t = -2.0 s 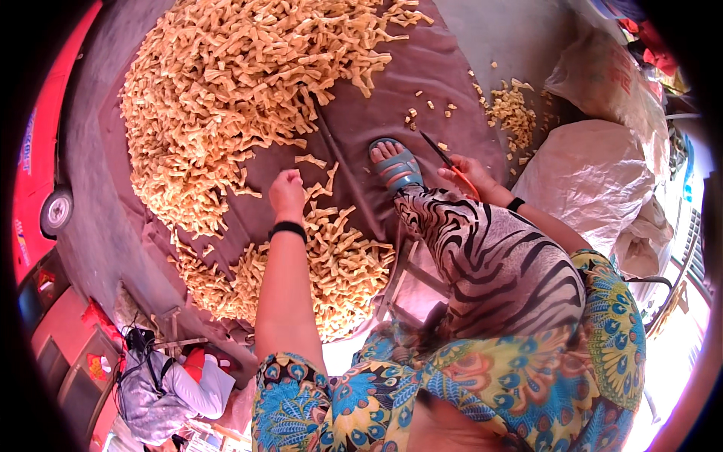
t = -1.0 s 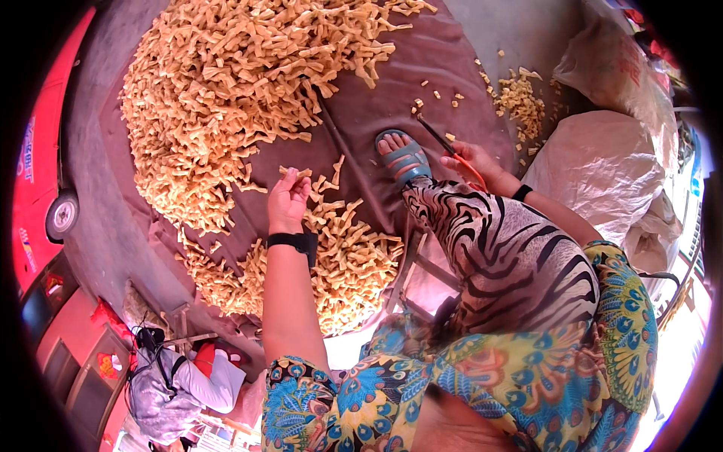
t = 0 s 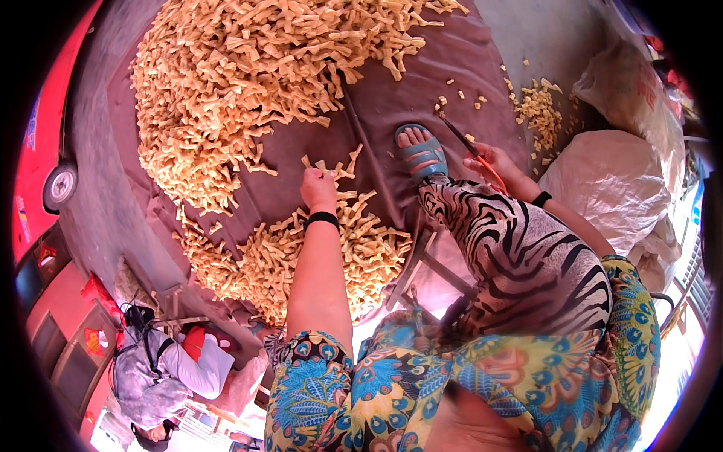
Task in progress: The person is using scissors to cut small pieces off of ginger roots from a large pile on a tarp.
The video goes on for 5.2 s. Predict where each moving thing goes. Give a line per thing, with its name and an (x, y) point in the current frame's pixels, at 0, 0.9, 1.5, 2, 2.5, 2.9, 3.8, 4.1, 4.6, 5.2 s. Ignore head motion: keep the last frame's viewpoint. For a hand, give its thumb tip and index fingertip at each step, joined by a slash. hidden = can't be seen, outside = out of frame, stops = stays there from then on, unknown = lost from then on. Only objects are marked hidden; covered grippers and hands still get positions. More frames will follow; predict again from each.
orange-handled scissors: (474, 153) (485, 160) hidden hidden hidden hidden (495, 129) (429, 107) (427, 113) (420, 110)
pale ginger piece: hidden hidden hidden (301, 298) (297, 353) hidden hidden hidden hidden hidden
left hand: (330, 174)/(322, 176) (323, 169)/(323, 167) (314, 219)/(323, 219) (270, 299)/(294, 284) (288, 353)/(285, 344) (271, 349)/(265, 342) (316, 213)/(312, 196) (365, 176)/(362, 151) (331, 266)/(338, 255) (252, 157)/(238, 161)
right hand: (465, 162)/(469, 162) (475, 153)/(468, 153) (479, 167)/(481, 165) (498, 196)/(488, 194) (491, 196)/(492, 196) (496, 212)/(493, 213) (486, 139)/(489, 139) (422, 116)/(429, 115) (420, 125)/(426, 121) (411, 123)/(419, 122)

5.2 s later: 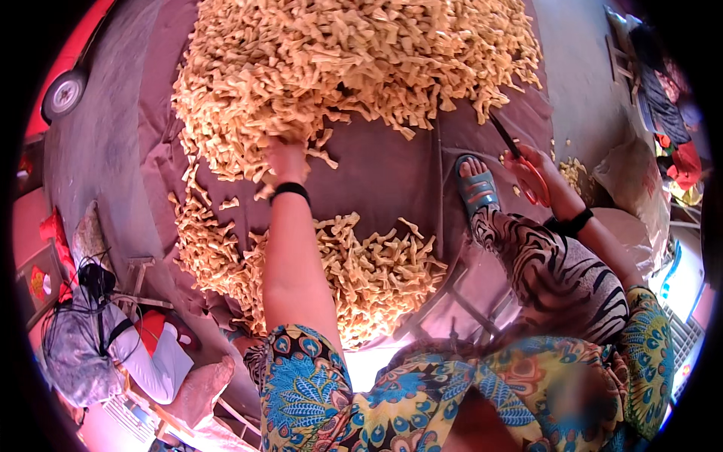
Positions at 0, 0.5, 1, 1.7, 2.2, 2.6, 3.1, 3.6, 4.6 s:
orange-handled scissors: (517, 156) (522, 154) (521, 157) (517, 158) (504, 165) (506, 165) (508, 163) (507, 162) (528, 208)
pale ginger piece: hidden hidden hidden hidden hidden hidden hidden (386, 150) (515, 175)
left hand: (302, 137)/(282, 136) (341, 181)/(338, 160) (366, 175)/(367, 163) (379, 223)/(382, 224) (386, 234)/(387, 237) (326, 198)/(326, 200) (350, 186)/(353, 175) (390, 164)/(375, 159) (514, 181)/(511, 176)
right hand: (508, 164)/(510, 165) (511, 162)/(511, 159) (512, 165)/(511, 163) (507, 165)/(508, 163) (497, 176)/(501, 169) (500, 178)/(504, 173) (503, 177)/(505, 173) (500, 175)/(502, 170) (521, 214)/(515, 207)

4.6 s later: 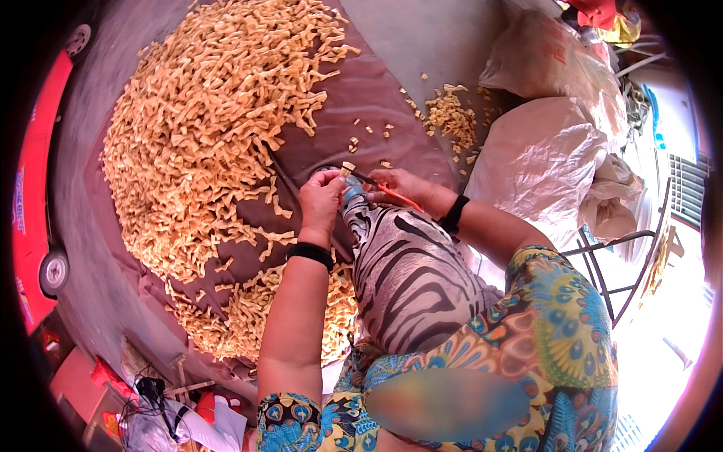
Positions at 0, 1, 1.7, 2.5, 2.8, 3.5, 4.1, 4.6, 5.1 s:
orange-handled scissors: (378, 186) (405, 157) (387, 154) (390, 153) (392, 151) (389, 155) (391, 153) stops
left hand: (342, 176)/(342, 173) (282, 249)/(282, 248) (301, 234)/(297, 232) (233, 220)/(233, 196) (248, 232)/(252, 223) (253, 244)/(246, 232) (273, 214)/(273, 207) (250, 229)/(253, 218) (253, 206)/(255, 190)
right hand: (368, 200)/(367, 193) (391, 161)/(399, 164) (377, 162)/(383, 161) (380, 159)/(386, 158) (381, 158)/(388, 158) (379, 163)/(385, 161) (382, 162)/(388, 161) stops

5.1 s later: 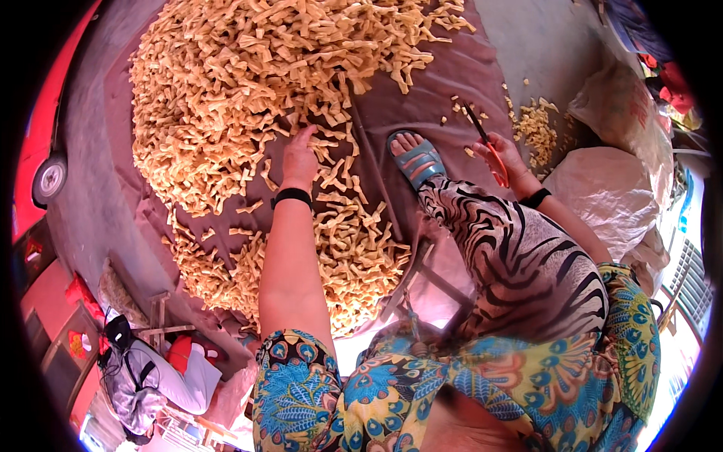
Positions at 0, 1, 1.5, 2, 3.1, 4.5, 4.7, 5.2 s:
orange-handled scissors: (486, 140) (480, 146) (480, 146) (481, 149) (487, 151) (531, 212) (517, 204) (468, 155)
long ginger piece: hidden hidden hidden hidden (321, 158) (534, 164) (524, 158) (405, 154)
left hand: (307, 147)/(314, 130) (308, 144)/(318, 143) (350, 156)/(336, 142) (374, 236)/(370, 217) (324, 161)/(320, 155) (536, 165)/(534, 162) (528, 159)/(522, 155) (394, 151)/(405, 148)
right hand: (475, 144)/(479, 147) (468, 149)/(472, 151) (469, 151)/(472, 153) (471, 152)/(474, 155) (475, 154)/(477, 154) (523, 221)/(515, 213) (509, 207)/(504, 207) (458, 156)/(458, 160)

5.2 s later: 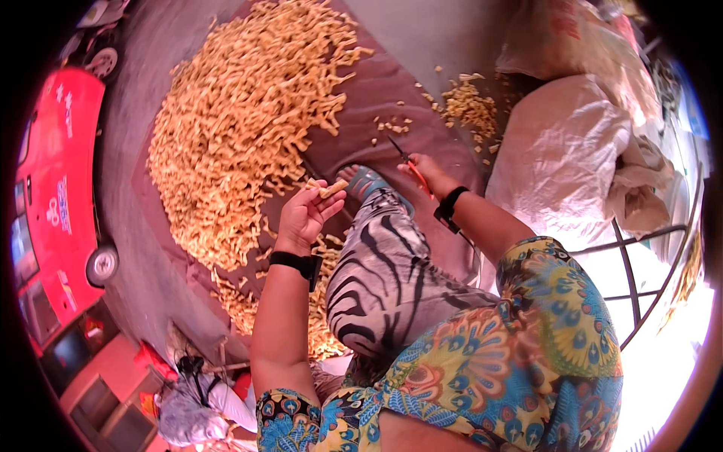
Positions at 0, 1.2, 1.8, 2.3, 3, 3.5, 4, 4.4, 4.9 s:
orange-handled scissors: (409, 162) (373, 142) (373, 147) (340, 185) (355, 202) (368, 165) (367, 157) (375, 154) (373, 156)
left hand: (316, 190)/(325, 185) (298, 216)/(301, 206) (349, 233)/(344, 228) (342, 207)/(333, 205) (344, 221)/(340, 220) (323, 213)/(323, 202) (300, 186)/(297, 174) (311, 205)/(312, 198) (314, 207)/(311, 208)
right hand: (399, 166)/(402, 169) (366, 151)/(372, 150) (365, 161)/(368, 157) (337, 203)/(348, 195) (350, 208)/(349, 198) (369, 175)/(375, 167) (364, 167)/(370, 163) (372, 166)/(377, 162) (371, 166)/(377, 163)

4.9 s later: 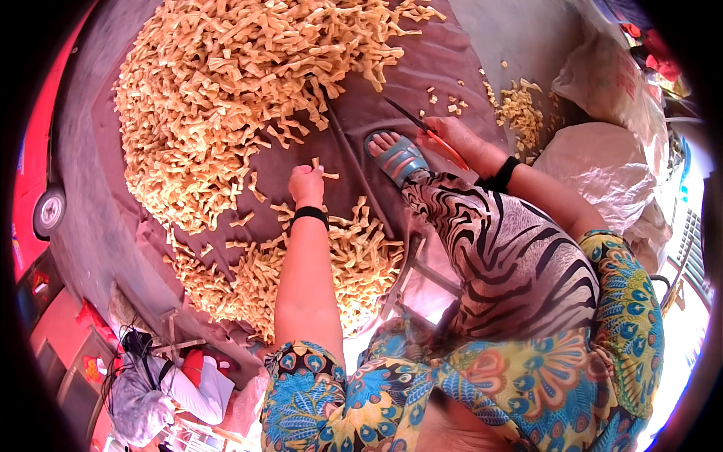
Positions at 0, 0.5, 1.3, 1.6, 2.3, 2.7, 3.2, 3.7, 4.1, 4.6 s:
orange-handled scissors: (427, 130) (421, 138) (457, 150) (460, 156) (465, 168) (417, 121) (412, 97) (417, 119) (414, 136) (413, 105)
bent ginger piece: (324, 172) (333, 153) (487, 114) (492, 119) (485, 136) hidden hidden hidden hidden hidden
left hand: (318, 168)/(313, 169) (327, 154)/(322, 153) (415, 127)/(413, 128) (423, 131)/(421, 131) (430, 144)/(429, 145) (333, 211)/(323, 210) (345, 190)/(344, 190) (342, 162)/(342, 153) (330, 184)/(329, 178) (358, 189)/(360, 184)
right hand: (423, 140)/(427, 139) (421, 148)/(421, 144) (446, 162)/(443, 153) (449, 167)/(447, 159) (452, 171)/(455, 174) (411, 128)/(420, 129) (410, 113)/(417, 107) (412, 123)/(423, 114) (413, 139)/(420, 126) (404, 108)/(420, 122)

